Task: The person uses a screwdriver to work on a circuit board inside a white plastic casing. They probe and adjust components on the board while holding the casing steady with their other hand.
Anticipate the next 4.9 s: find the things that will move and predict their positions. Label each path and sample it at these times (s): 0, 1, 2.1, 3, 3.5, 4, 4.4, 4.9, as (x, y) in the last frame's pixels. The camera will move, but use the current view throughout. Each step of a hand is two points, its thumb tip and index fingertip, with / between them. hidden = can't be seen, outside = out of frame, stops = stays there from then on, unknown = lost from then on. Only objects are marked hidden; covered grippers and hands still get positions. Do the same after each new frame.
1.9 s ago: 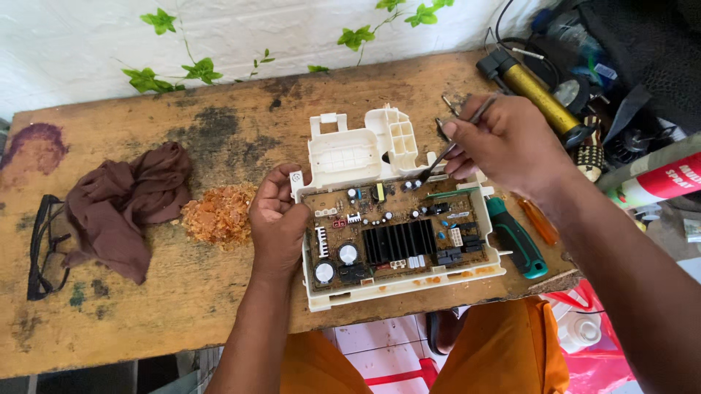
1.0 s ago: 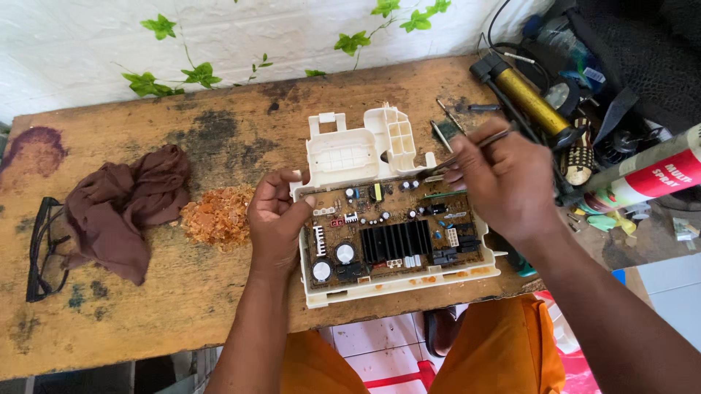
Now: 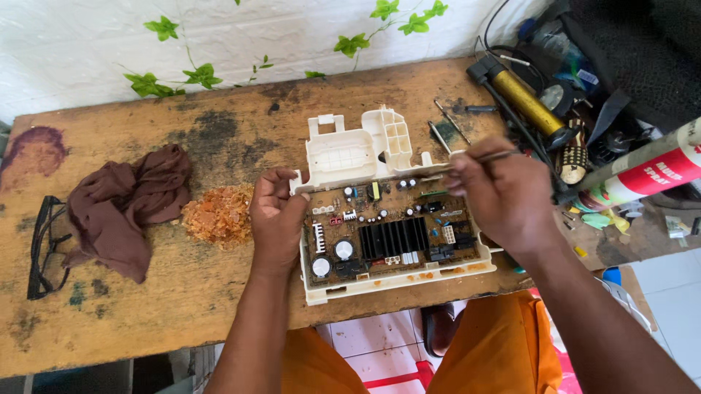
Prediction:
thin metal screwdriver-like tool: (469, 163) (464, 162) (442, 167) (522, 223) (529, 238) (527, 242) (546, 245) (535, 270)
left hand: (306, 198)/(290, 177) (299, 183)/(282, 156) (321, 190)/(304, 156) (304, 194)/(304, 162) stops
right hand: (457, 158)/(457, 172) (466, 144)/(464, 156) (449, 153)/(444, 165) (525, 209)/(520, 203) (526, 219)/(516, 223) (520, 223)/(520, 220) (540, 227)/(538, 221) (523, 271)/(517, 259)

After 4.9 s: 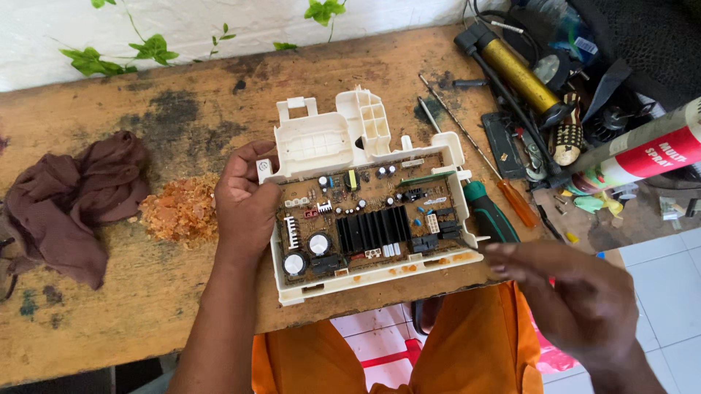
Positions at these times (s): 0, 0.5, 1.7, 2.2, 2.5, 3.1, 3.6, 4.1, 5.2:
thin metal screwdriver-like tool: (526, 266) (507, 244) (500, 226) (492, 264) (496, 242) (510, 247) (503, 240) (500, 265) (464, 215)
right hand: (514, 267)/(507, 254) (493, 238)/(489, 230) (482, 219)/(478, 216) (475, 260)/(476, 252) (480, 228)/(480, 223) (492, 239)/(488, 230) (488, 228)/(482, 224) (485, 264)/(480, 259) (462, 224)/(451, 229)

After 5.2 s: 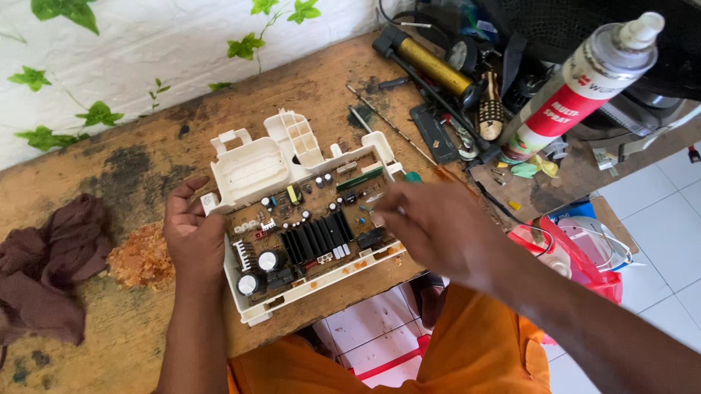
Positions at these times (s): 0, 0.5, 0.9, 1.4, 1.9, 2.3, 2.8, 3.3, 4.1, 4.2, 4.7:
thin metal screwdriver-like tool: (386, 208) (390, 196) (389, 180) (418, 240) (389, 191) (423, 229) (399, 224) (406, 230) (425, 247) (428, 247) (403, 255)
left hand: (230, 222)/(208, 179) (228, 222)/(204, 182) (230, 221)/(204, 182) (227, 223)/(204, 186) (221, 223)/(200, 192) (222, 218)/(200, 191) (221, 221)/(204, 193) stops
right hand: (385, 216)/(378, 223) (377, 199)/(378, 206) (381, 186)/(380, 194) (409, 238)/(397, 241) (374, 196)/(379, 204) (418, 233)/(414, 231) (391, 225)/(391, 226) (402, 231)/(401, 228) (433, 261)/(418, 247) (426, 271)/(416, 245) (402, 257)/(393, 239)

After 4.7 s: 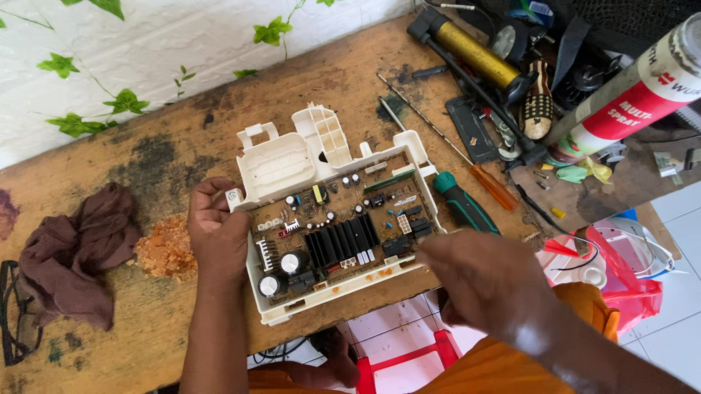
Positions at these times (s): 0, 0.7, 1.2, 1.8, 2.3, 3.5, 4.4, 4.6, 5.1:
thin metal screwdriver-like tool: (433, 263) (445, 268) (426, 187) (428, 208) (446, 246) (453, 245) (412, 214) (401, 200) (419, 228)
right hand: (431, 264)/(423, 245) (434, 267)/(429, 258) (406, 194)/(419, 209) (416, 214)/(426, 222) (466, 255)/(446, 255) (454, 250)/(444, 247) (397, 220)/(409, 224) (394, 208)/(403, 214) (432, 242)/(429, 251)

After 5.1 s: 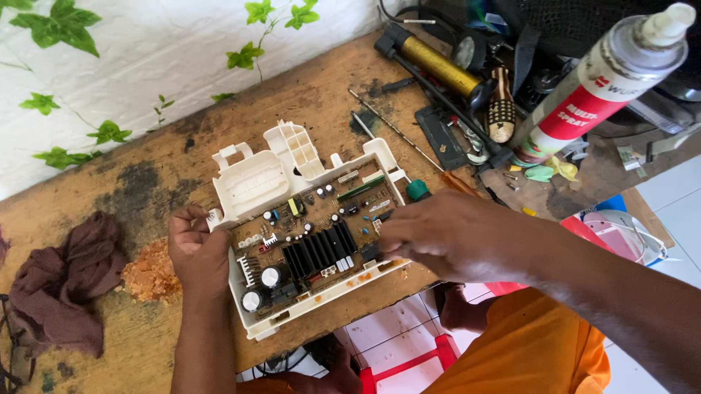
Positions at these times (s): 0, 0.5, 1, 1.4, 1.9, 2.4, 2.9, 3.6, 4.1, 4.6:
thin metal screwdriver-like tool: (388, 236) (433, 249) (420, 258) (417, 275) (406, 234) (417, 251) (408, 247) (394, 225) (402, 246) (416, 253)
right hand: (402, 250)/(398, 259) (422, 260)/(414, 248) (414, 265)/(408, 257) (395, 308)/(400, 266) (386, 233)/(397, 238) (400, 254)/(409, 255) (391, 248)/(394, 241) (378, 221)/(388, 228) (386, 242)/(392, 244) (398, 245)/(400, 247)

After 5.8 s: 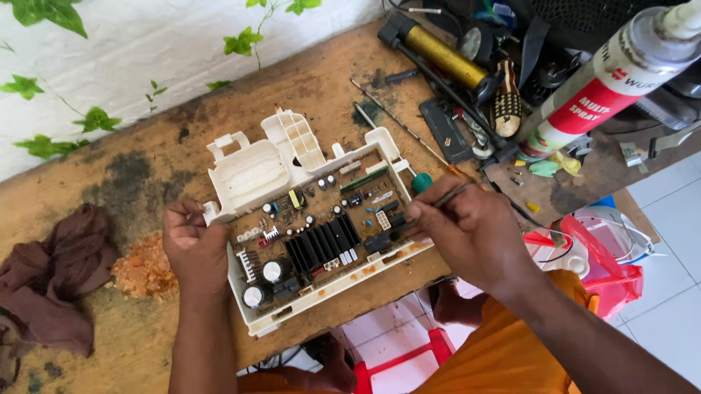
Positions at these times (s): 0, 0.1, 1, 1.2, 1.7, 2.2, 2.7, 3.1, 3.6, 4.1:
thin metal screwdriver-like tool: (432, 209) (430, 219) (428, 233) (412, 246) (387, 204) (382, 202) (434, 228) (427, 248) (415, 247) (443, 233)
left hand: (222, 226)/(199, 213) (223, 225)/(200, 213) (222, 229)/(199, 214) (223, 227)/(200, 212) (226, 227)/(199, 209) (226, 227)/(198, 212) (223, 225)/(196, 214) (216, 231)/(188, 222) (217, 231)/(187, 223) (214, 233)/(185, 229)
right hand: (409, 214)/(412, 220) (415, 220)/(417, 225) (409, 230)/(405, 236) (409, 248)/(401, 255) (377, 208)/(378, 221) (372, 216)/(375, 220) (424, 235)/(416, 245) (431, 246)/(421, 253) (427, 251)/(412, 258) (436, 241)/(429, 241)

